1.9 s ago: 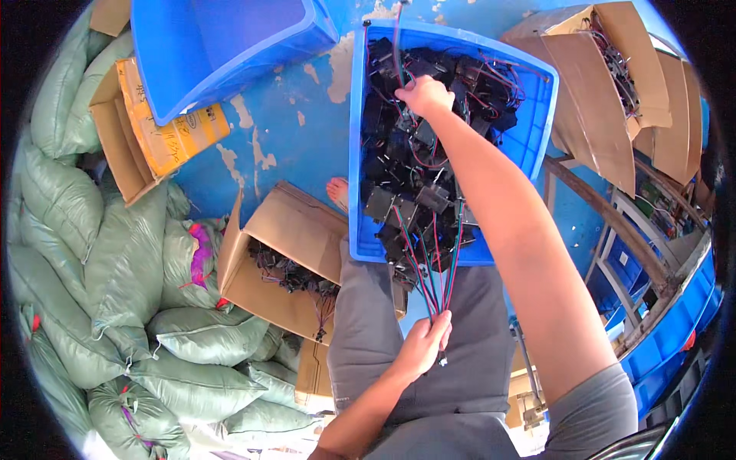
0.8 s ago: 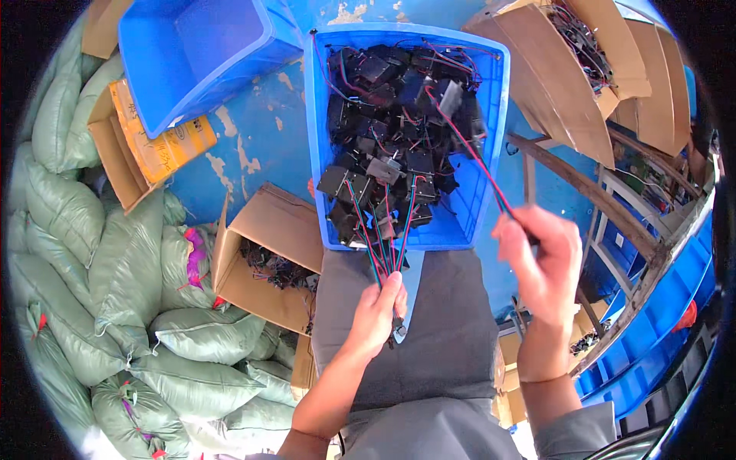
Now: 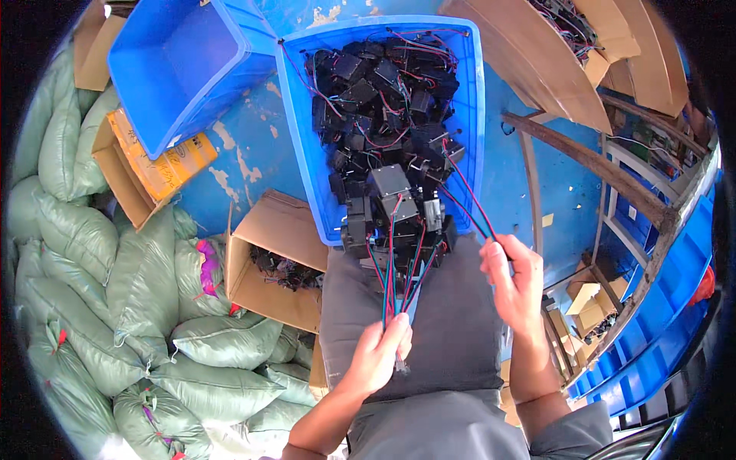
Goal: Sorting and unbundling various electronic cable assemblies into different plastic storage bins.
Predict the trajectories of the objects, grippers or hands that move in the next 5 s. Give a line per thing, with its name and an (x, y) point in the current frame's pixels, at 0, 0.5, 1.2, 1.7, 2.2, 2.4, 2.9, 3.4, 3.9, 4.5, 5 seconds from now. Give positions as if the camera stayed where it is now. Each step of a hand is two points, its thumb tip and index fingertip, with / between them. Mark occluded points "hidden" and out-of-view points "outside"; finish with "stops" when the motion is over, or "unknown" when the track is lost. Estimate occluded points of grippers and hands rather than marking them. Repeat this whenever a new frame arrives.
bundle of black modules with colored wires: (393, 230) (377, 159) (377, 171) (376, 173) (372, 175) (378, 174) stops
black module with colored wires: (444, 155) (444, 130) (426, 166) (425, 175) (420, 182) (425, 181) hidden hidden hidden hidden hidden
left hand: (402, 314)/(406, 342) (392, 229)/(393, 259) (385, 219)/(392, 232) (381, 233)/(371, 231) (381, 233)/(380, 238) (377, 231)/(387, 239) (378, 223)/(386, 230) (390, 226)/(395, 238) (401, 227)/(408, 240) (398, 229)/(399, 236) (400, 229)/(401, 234)
right hand: (488, 256)/(482, 257) (434, 258)/(434, 252) (400, 264)/(404, 267) (382, 269)/(390, 268) (357, 261)/(369, 253) (395, 240)/(401, 243) (354, 245)/(358, 245) (411, 240)/(410, 236) (408, 220)/(407, 213) (409, 219)/(415, 213) (409, 229)/(411, 222)

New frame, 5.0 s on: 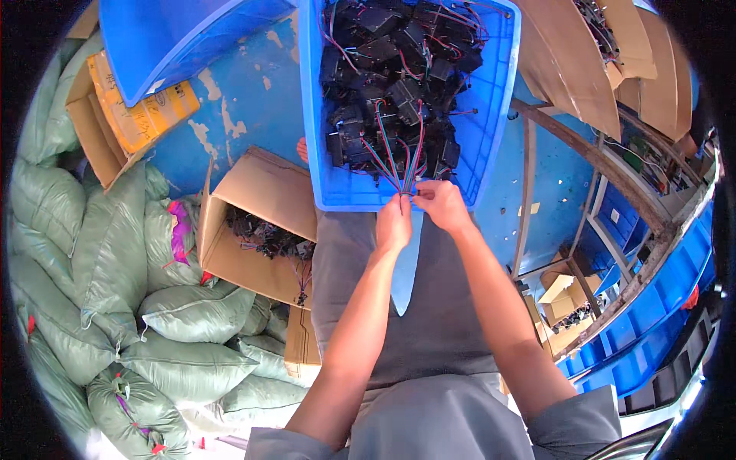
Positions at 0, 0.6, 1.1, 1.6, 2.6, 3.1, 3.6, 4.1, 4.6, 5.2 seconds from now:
bundle of black modules with colored wires: (393, 136) (392, 137) (389, 137) (376, 136) (350, 172) (335, 185) (327, 189) (315, 202) (332, 194) (268, 269)
left hand: (405, 198)/(404, 203) (416, 196)/(414, 199) (411, 191)/(417, 199) (414, 179)/(421, 188) (420, 168)/(420, 187) (417, 160)/(420, 176) (413, 154)/(421, 164) (404, 156)/(413, 166) (418, 185)/(427, 203) (380, 295)/(391, 317)
right hand: (416, 199)/(418, 192) (426, 196)/(428, 194) (422, 184)/(424, 178) (423, 181)/(423, 174) (425, 176)/(439, 179) (404, 178)/(418, 184) (407, 197)/(423, 201) (387, 222)/(402, 221) (394, 261)/(405, 258) (408, 353)/(413, 345)

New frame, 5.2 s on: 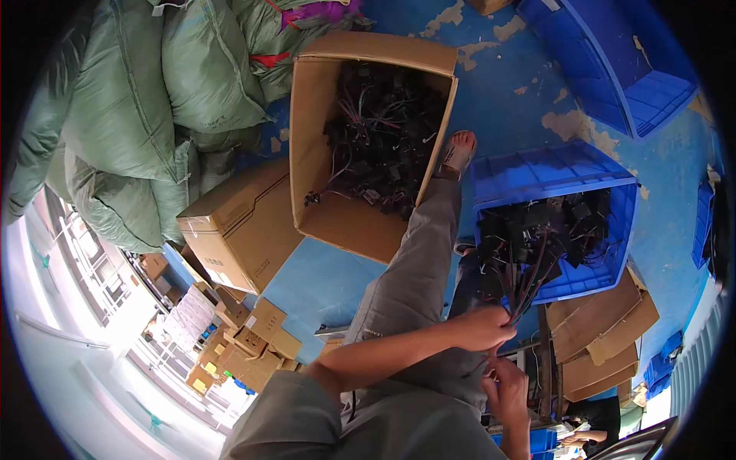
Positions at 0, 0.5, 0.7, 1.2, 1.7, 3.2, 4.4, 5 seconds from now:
bundle of black modules with colored wires: (520, 255) (397, 182) (324, 191) (308, 262) (343, 200) (404, 165) hidden hidden
left hand: (509, 333)/(491, 348) (354, 362)/(335, 372) (289, 338)/(274, 339) (253, 326)/(243, 335) (306, 265)/(295, 269) (438, 202)/(440, 197) (491, 244)/(491, 242) (518, 258)/(505, 266)
right hand: (483, 378)/(487, 375) (489, 363)/(492, 358) (489, 355)/(490, 352) (493, 349)/(493, 348) (494, 350)/(492, 349) (497, 315)/(492, 316) (535, 271)/(529, 269) (499, 273)/(501, 271)

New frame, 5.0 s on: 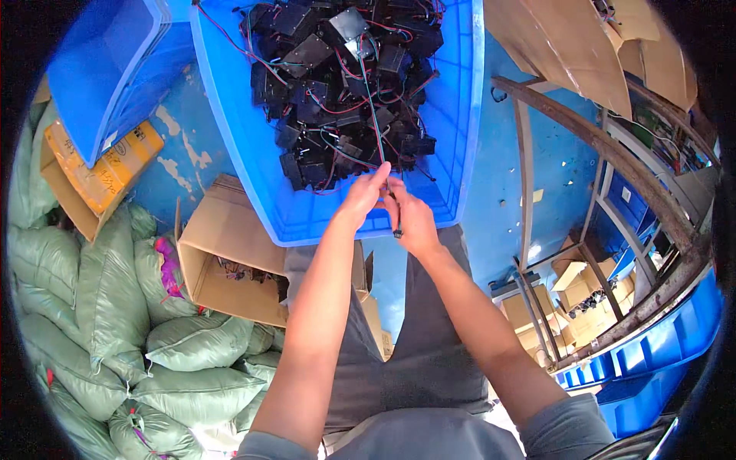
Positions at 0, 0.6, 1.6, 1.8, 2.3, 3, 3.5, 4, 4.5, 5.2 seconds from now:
small bunch of black modules with wires: (362, 63) (348, 100) (370, 86) (380, 92) (385, 101) (399, 126) (394, 147) (372, 163) (391, 153) (387, 148)
left hand: (385, 164)/(397, 183) (365, 209)/(382, 222) (389, 146)/(391, 132) (384, 142)/(380, 139) (368, 166)/(362, 164) (379, 204)/(377, 198) (399, 230)/(404, 225) (384, 224)/(389, 216) (377, 214)/(378, 208) (379, 214)/(380, 209)
right hand: (390, 208)/(390, 202) (366, 249)/(367, 242) (443, 208)/(437, 224) (451, 212)/(445, 229) (438, 231)/(438, 255) (442, 206)/(433, 227) (417, 217)/(416, 238) (391, 230)/(394, 232) (389, 216)/(396, 229) (393, 217)/(396, 230)

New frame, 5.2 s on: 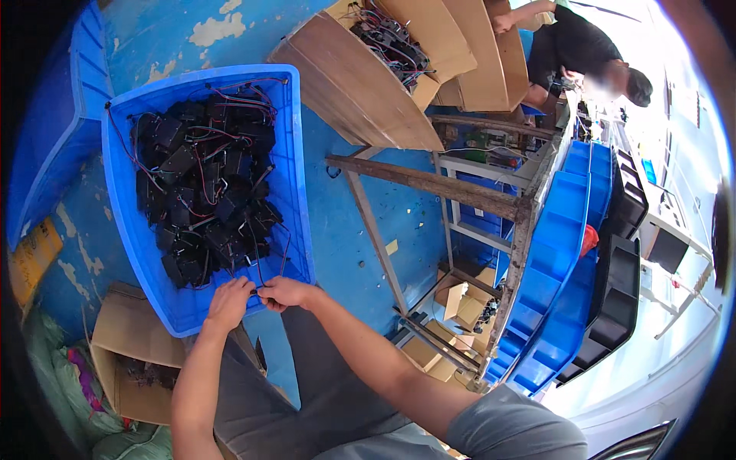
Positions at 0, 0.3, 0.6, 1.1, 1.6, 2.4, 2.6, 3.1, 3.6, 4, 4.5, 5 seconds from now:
small bunch of black modules with wires: (244, 239) (244, 242) (243, 242) (239, 240) (241, 244) (244, 246) (234, 245) (243, 246) (249, 238) (248, 277) (221, 288) (241, 302)
left hand: (250, 295)/(250, 291) (250, 301)/(251, 298) (251, 300)/(252, 298) (249, 300)/(251, 296) (248, 310)/(252, 296) (259, 288)/(257, 296) (249, 288)/(250, 293) (236, 293)/(240, 291) (246, 305)/(253, 300) (255, 325)/(272, 325) (244, 358)/(253, 359) (262, 386)/(274, 390)
right hand: (261, 294)/(267, 305) (258, 297)/(265, 309) (253, 293)/(264, 307) (249, 294)/(258, 306) (245, 300)/(258, 313) (250, 298)/(258, 308) (246, 301)/(254, 307) (254, 301)/(260, 306) (280, 309)/(288, 317) (271, 366)/(282, 364) (263, 392)/(265, 386) (273, 417)/(273, 411)

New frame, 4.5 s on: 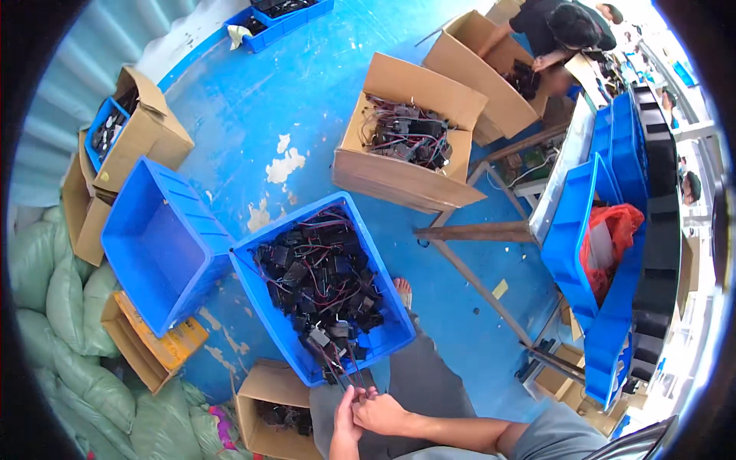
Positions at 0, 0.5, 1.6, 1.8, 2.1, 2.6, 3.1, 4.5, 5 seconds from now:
small bunch of black modules with wires: (333, 345) (349, 353) (343, 349) (359, 350) (356, 356) (340, 363) (337, 370) (321, 370) (318, 368)
left hand: (350, 389)/(358, 390) (363, 408)/(373, 412) (371, 408)/(371, 416) (373, 411)/(374, 419) (371, 411)/(374, 418) (359, 412)/(364, 420) (357, 417)/(362, 426) (364, 417)/(370, 426) (362, 417)/(370, 425)
right hand: (360, 410)/(364, 407) (366, 428)/(368, 425) (380, 247)/(383, 244) (394, 198)/(401, 200) (380, 281)/(386, 281) (405, 304)/(409, 305) (401, 208)/(408, 214) (352, 401)/(351, 407) (356, 401)/(355, 408)

